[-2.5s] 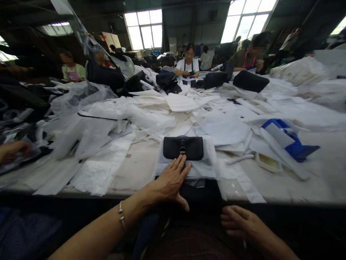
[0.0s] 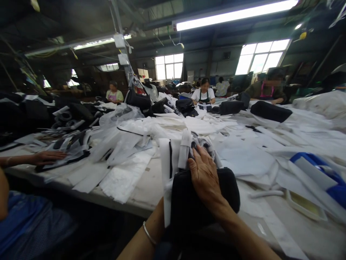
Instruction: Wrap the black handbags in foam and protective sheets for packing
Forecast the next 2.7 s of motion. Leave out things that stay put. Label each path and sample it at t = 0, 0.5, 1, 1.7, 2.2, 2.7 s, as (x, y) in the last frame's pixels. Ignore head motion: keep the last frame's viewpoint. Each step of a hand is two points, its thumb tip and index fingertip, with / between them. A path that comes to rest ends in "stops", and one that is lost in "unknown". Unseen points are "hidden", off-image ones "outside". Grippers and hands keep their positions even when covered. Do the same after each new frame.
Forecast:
black handbag with wrapped straps: (201, 184) (195, 194) (194, 196) (194, 191) (193, 187) (192, 182)
right hand: (191, 159)/(191, 147) (179, 166)/(183, 162) (176, 174)/(180, 165) (217, 172)/(213, 170) (231, 163)/(230, 165) (225, 146)/(224, 148)

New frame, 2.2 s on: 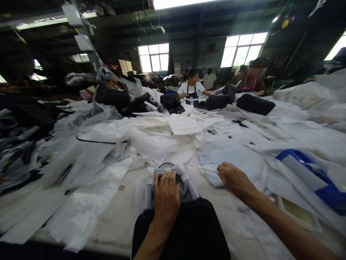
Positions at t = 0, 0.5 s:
black handbag with wrapped straps: (176, 217) (174, 208)
right hand: (221, 172)/(220, 175) (214, 151)/(213, 154)

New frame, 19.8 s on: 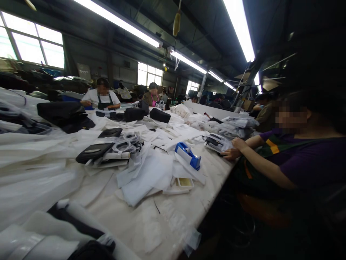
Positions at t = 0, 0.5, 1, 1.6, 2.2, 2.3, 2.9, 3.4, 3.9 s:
translucent protective strip: hidden hidden (10, 251) outside outside outside outside outside outside

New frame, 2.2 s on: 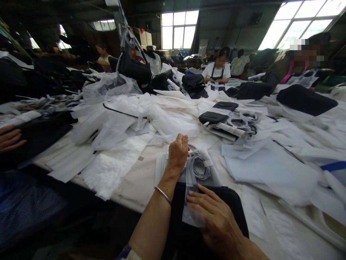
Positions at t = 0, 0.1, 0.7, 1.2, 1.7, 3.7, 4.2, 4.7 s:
translucent protective strip: (191, 189) (190, 190) (190, 187) (192, 192) (190, 199) (181, 141) (184, 137) (185, 135)
left hand: (186, 136)/(187, 143) (186, 136)/(188, 143) (200, 181)/(201, 175) (192, 243)/(193, 216) (183, 234)/(196, 221) unknown
right hand: (203, 215)/(185, 209) (201, 218)/(185, 211) (193, 212)/(183, 212) (200, 228)/(188, 228) (196, 179)/(186, 169) (194, 142)/(192, 138) (186, 136)/(189, 140) (187, 144)/(185, 141)

